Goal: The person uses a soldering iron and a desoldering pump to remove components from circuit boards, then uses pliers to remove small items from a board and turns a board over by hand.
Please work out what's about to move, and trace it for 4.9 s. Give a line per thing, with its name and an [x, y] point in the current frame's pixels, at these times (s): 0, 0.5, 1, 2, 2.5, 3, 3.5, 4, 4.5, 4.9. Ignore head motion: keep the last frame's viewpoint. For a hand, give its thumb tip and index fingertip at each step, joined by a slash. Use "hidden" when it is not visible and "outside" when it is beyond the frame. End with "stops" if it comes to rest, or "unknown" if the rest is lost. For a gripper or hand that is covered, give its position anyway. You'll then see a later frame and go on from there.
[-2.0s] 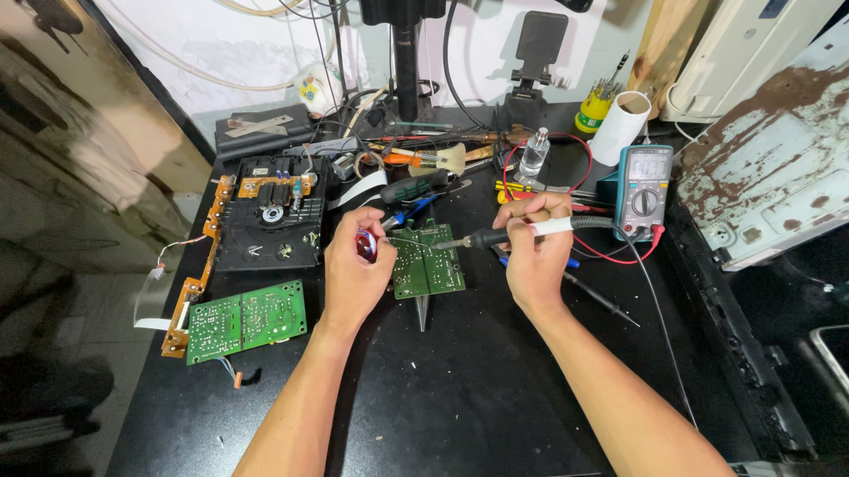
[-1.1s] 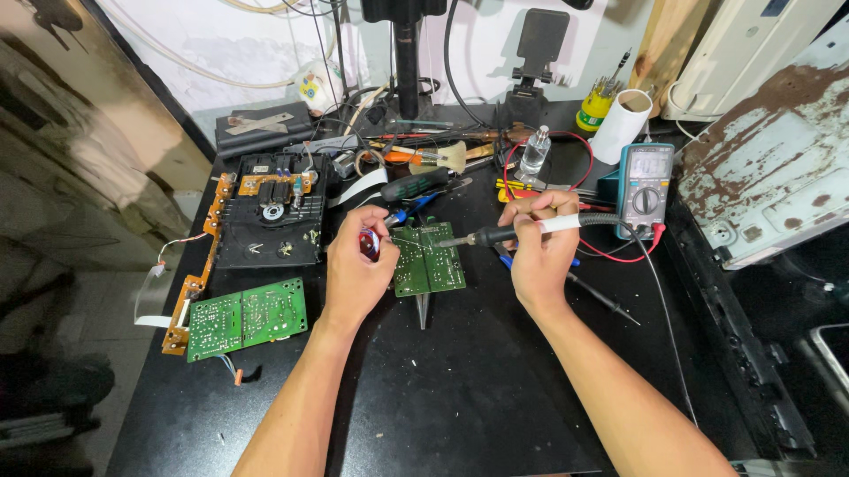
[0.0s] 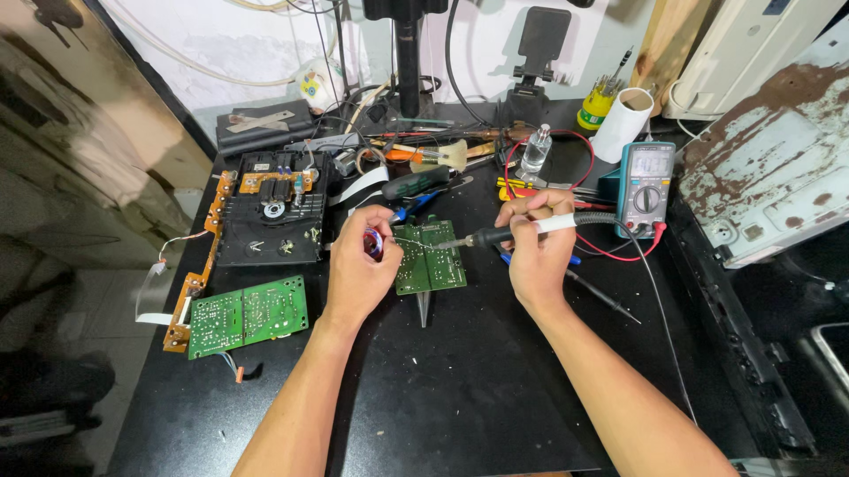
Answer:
soldering iron with white and black handle: [521, 231] [521, 230] [526, 228] [532, 213] [535, 207] [532, 208] [531, 193] [534, 189] [532, 198] [522, 219]
red and blue solder wire spool: [373, 244] [370, 243] [362, 242] [360, 239] [359, 268] [357, 296] stops
blue and silver desoldering pump: [397, 216] [397, 216] [397, 216] [397, 216] [397, 216] [386, 222] [371, 200] [330, 189] [313, 200] [334, 205]
left hand: [392, 242]/[387, 215] [390, 239]/[383, 211] [382, 239]/[375, 212] [368, 256]/[369, 218] [378, 295]/[354, 262] [376, 250]/[373, 227] [340, 234]/[347, 201] [351, 204]/[340, 184] [284, 189]/[310, 174] [321, 195]/[320, 177]
right hand: [518, 217]/[533, 202] [517, 216]/[534, 203] [524, 214]/[539, 200] [534, 201]/[542, 193] [534, 197]/[537, 190] [530, 200]/[532, 196] [522, 197]/[537, 187] [533, 187]/[536, 180] [536, 192]/[537, 190] [520, 210]/[524, 208]

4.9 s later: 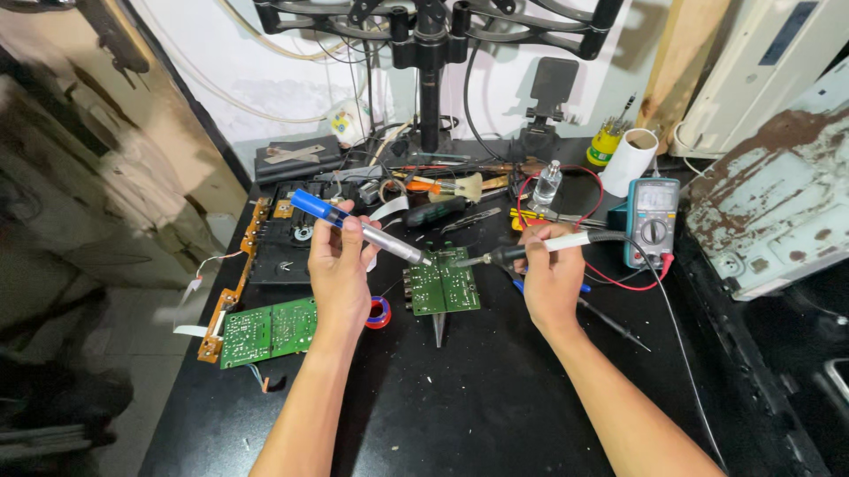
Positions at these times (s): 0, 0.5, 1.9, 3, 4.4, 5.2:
blue and silver desoldering pump: [361, 229] [373, 237] [387, 244] [333, 239] [338, 235] [382, 229]
left hand: [350, 219]/[349, 203] [366, 227]/[358, 217] [391, 238]/[382, 233] [279, 217]/[330, 235] [318, 222]/[331, 224] [376, 221]/[371, 206]

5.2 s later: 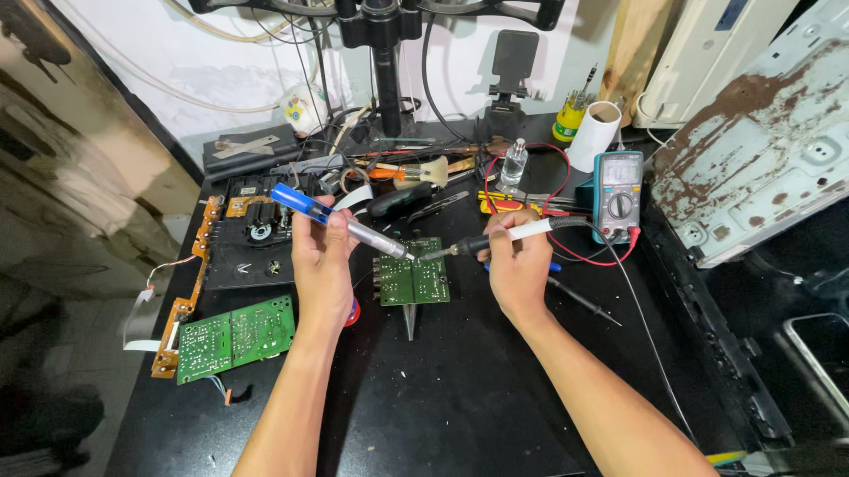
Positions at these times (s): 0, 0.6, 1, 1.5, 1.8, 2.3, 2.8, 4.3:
blue and silver desoldering pump: [344, 224] [344, 225] [343, 226] [343, 228] [345, 228] [349, 230] [334, 225] [291, 240]
left hand: [335, 216]/[330, 200] [337, 217]/[332, 204] [337, 217]/[331, 204] [337, 219]/[331, 207] [341, 221]/[335, 208] [347, 224]/[338, 210] [327, 216]/[323, 203] [274, 228]/[280, 231]

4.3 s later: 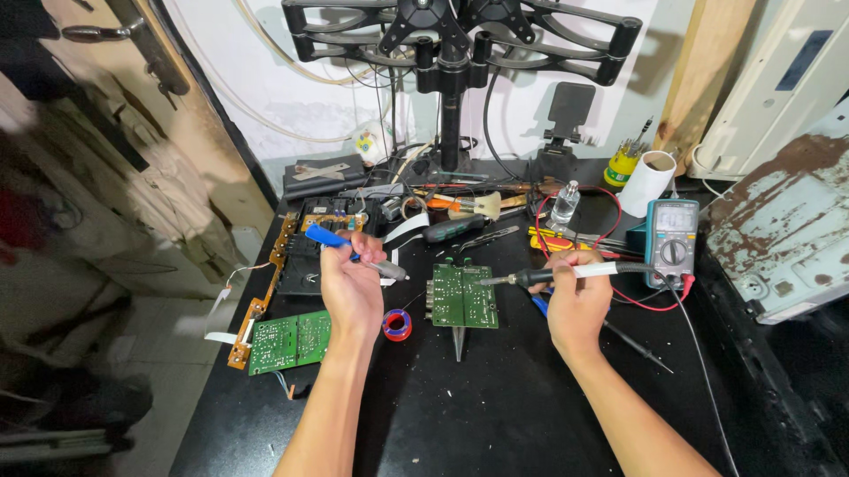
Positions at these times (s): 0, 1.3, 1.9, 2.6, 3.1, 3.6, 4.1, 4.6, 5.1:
blue and silver desoldering pump: [358, 254] [405, 250] [409, 252] [411, 252] [413, 254] [410, 253] [413, 254] [399, 244] [353, 252]
left hand: [345, 243]/[349, 246] [400, 242]/[400, 231] [406, 244]/[403, 234] [410, 247]/[406, 236] [413, 248]/[409, 238] [410, 247]/[407, 238] [416, 248]/[411, 239] [390, 236]/[387, 223] [280, 243]/[345, 249]
right hand: [559, 261]/[560, 266] [552, 266]/[557, 265] [549, 265]/[555, 265] [548, 267]/[553, 266] [548, 266]/[553, 266] [547, 267]/[554, 266] [548, 267]/[552, 266] [563, 258]/[567, 260] [552, 254]/[551, 247]

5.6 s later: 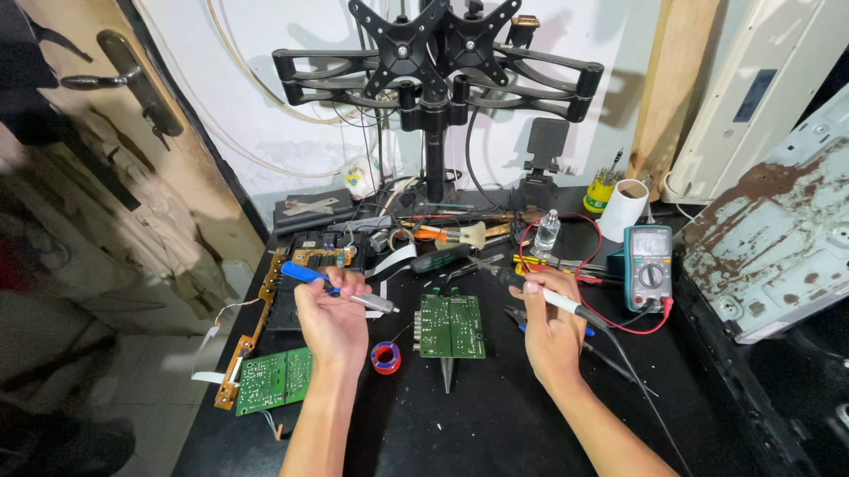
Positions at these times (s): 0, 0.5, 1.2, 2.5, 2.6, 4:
blue and silver desoldering pump: [341, 289] [341, 289] [357, 277] [347, 286] [347, 286] [364, 288]
left hand: [317, 279]/[332, 288] [320, 278]/[334, 285] [359, 264]/[363, 254] [337, 271]/[346, 277] [336, 272]/[344, 278] [350, 276]/[368, 284]

